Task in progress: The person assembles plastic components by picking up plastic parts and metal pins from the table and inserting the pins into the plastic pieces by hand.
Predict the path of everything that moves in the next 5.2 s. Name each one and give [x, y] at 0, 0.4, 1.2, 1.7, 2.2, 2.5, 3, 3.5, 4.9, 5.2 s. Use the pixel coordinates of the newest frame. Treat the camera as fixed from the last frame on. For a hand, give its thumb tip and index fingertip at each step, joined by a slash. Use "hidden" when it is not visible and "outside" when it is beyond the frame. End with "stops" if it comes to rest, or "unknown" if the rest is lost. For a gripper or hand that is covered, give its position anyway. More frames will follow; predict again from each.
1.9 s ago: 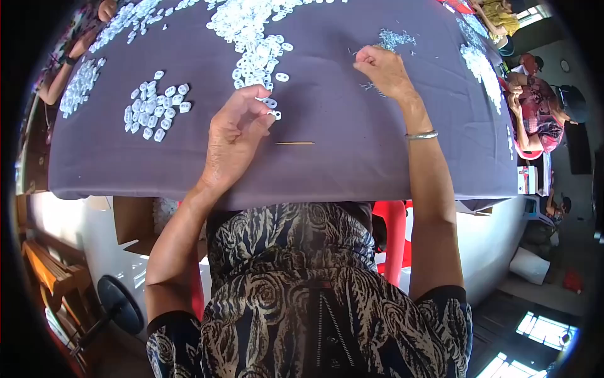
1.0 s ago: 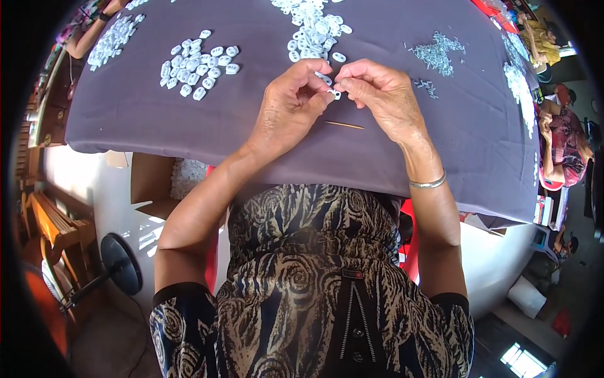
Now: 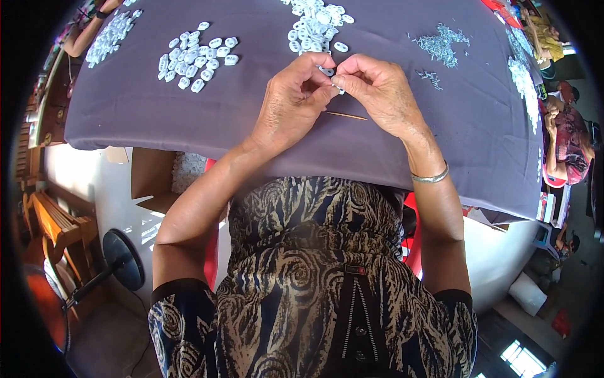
small white plastic slider: [339, 90] [335, 86] [327, 80] [296, 51] [305, 58] [313, 64] [328, 79] stops
left hand: [332, 89]/[334, 68] [330, 84]/[327, 66] [319, 80]/[319, 65] [291, 55]/[288, 43] [300, 62]/[299, 48] [308, 67]/[307, 53] [320, 79]/[322, 63] [320, 79]/[322, 63] [321, 79]/[311, 74] [322, 78]/[314, 75]
right hand: [338, 78]/[339, 79] [331, 76]/[336, 77] [356, 46]/[357, 44] [339, 61]/[336, 60] [331, 73]/[326, 69] [334, 72]/[336, 69] [331, 66]/[331, 60] [331, 67]/[323, 55] [330, 69]/[333, 71] [331, 55]/[329, 70]

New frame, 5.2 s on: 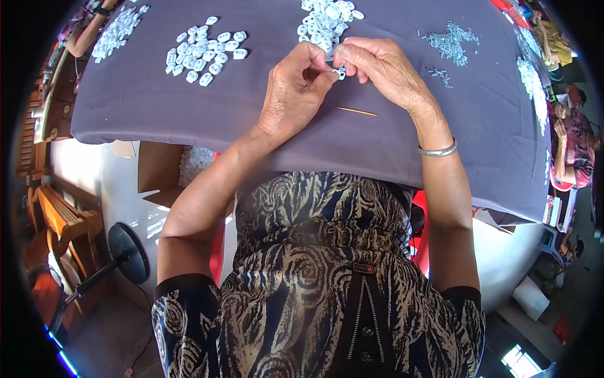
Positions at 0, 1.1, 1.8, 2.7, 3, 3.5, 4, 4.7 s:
right hand: [341, 50]/[340, 65] [343, 65]/[342, 66] [344, 55]/[339, 59] [340, 62]/[337, 66] [340, 64]/[339, 66] [342, 67]/[346, 66] [341, 64]/[343, 67] [353, 44]/[349, 54]

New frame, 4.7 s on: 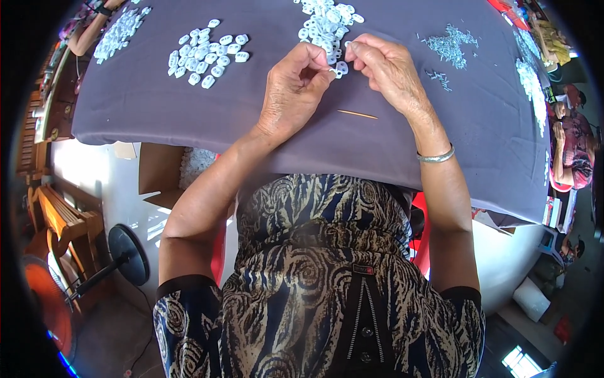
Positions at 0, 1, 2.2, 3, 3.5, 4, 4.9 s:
right hand: [354, 48]/[349, 58] [359, 46]/[353, 40] [349, 62]/[343, 61] [351, 65]/[344, 59] [350, 65]/[343, 58] [350, 66]/[343, 59] [343, 84]/[338, 67]

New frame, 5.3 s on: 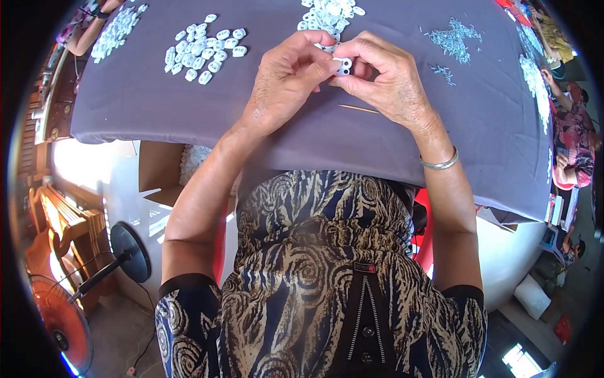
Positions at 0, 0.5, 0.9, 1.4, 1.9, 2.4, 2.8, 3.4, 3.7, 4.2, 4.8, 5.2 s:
small white plastic slider: [344, 72] [342, 77] [312, 58] [274, 39] hidden hidden hidden hidden hidden hidden hidden hidden
white oval two-hole plastic shell: [343, 64] [341, 68] [311, 53] [274, 38] hidden hidden hidden hidden hidden hidden hidden hidden
small white plastic slider: hidden hidden hidden hidden hidden hidden hidden [340, 62] [340, 62] [340, 63] [330, 71] [331, 66]
left hand: [333, 64]/[333, 47] [334, 68]/[333, 49] [336, 77]/[348, 55] [263, 36]/[269, 27] [274, 35]/[273, 22] [285, 24]/[293, 49] [299, 31]/[304, 62] [336, 64]/[335, 41] [335, 60]/[332, 35] [333, 61]/[338, 41] [326, 69]/[331, 48] [326, 67]/[327, 49]
right hand: [341, 77]/[337, 59] [336, 80]/[336, 56] [333, 89]/[347, 82] [366, 45]/[374, 42] [351, 58]/[346, 49] [354, 58]/[359, 50] [352, 57]/[360, 52] [351, 67]/[348, 61] [352, 61]/[343, 54] [346, 62]/[338, 56] [334, 71]/[340, 71] [339, 68]/[344, 70]

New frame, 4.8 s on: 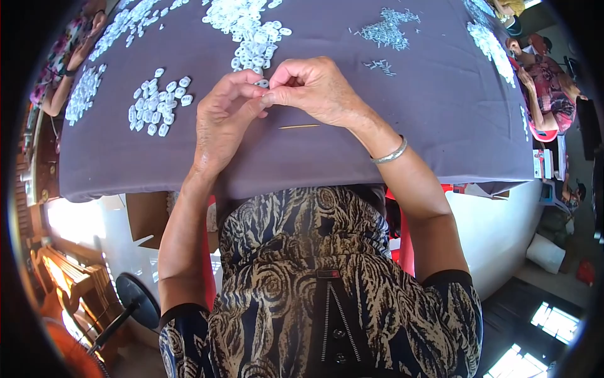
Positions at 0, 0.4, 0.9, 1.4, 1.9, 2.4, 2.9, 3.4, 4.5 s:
small white plastic slider: [265, 98] [265, 93] [266, 92] [272, 95] stops
left hand: [261, 97]/[260, 77] [261, 96]/[258, 78] [260, 94]/[260, 73] [266, 98]/[264, 76] [272, 99]/[269, 79] [271, 98]/[273, 83] [273, 100]/[274, 86] [272, 100]/[274, 87] [272, 97]/[272, 80]
right hand: [269, 97]/[275, 95] [272, 93]/[278, 93] [403, 69]/[405, 67] [402, 70]/[405, 71] [381, 63]/[381, 57] [375, 53]/[370, 53] [363, 52]/[361, 49] [374, 50]/[363, 41] [358, 66]/[360, 64]

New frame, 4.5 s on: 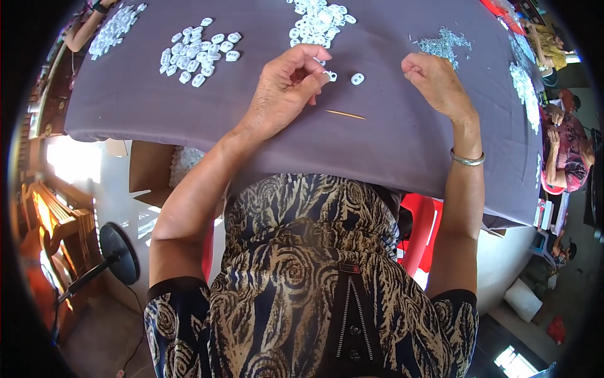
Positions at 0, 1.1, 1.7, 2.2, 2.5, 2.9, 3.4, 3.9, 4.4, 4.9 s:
small white plastic slider: [330, 76] [332, 78] [331, 83] [289, 47] [290, 47] [303, 58] [302, 57] [303, 58] [304, 58] [310, 60]
small metal pin: hidden [329, 73] [327, 77] hidden hidden hidden [300, 51] [302, 51] [302, 52] [308, 53]
bunch of white oval plastic shells: hidden hidden hidden [317, 31] [330, 63] [362, 81] [362, 81] [362, 81] [361, 80] [351, 76]
left hand: [325, 77]/[329, 61] [326, 78]/[328, 57] [323, 81]/[321, 61] [284, 51]/[274, 34] [286, 51]/[278, 35] [297, 60]/[294, 45] [298, 60]/[294, 45] [299, 60]/[296, 44] [300, 61]/[297, 44] [305, 63]/[302, 44]
right hand: [409, 74]/[411, 73] [335, 66]/[335, 70] [335, 72]/[337, 72] [331, 35]/[331, 32] [334, 61]/[336, 56] [363, 49]/[362, 41] [348, 69]/[352, 62] [349, 62]/[356, 58] [358, 81]/[356, 76] [357, 79]/[353, 72]

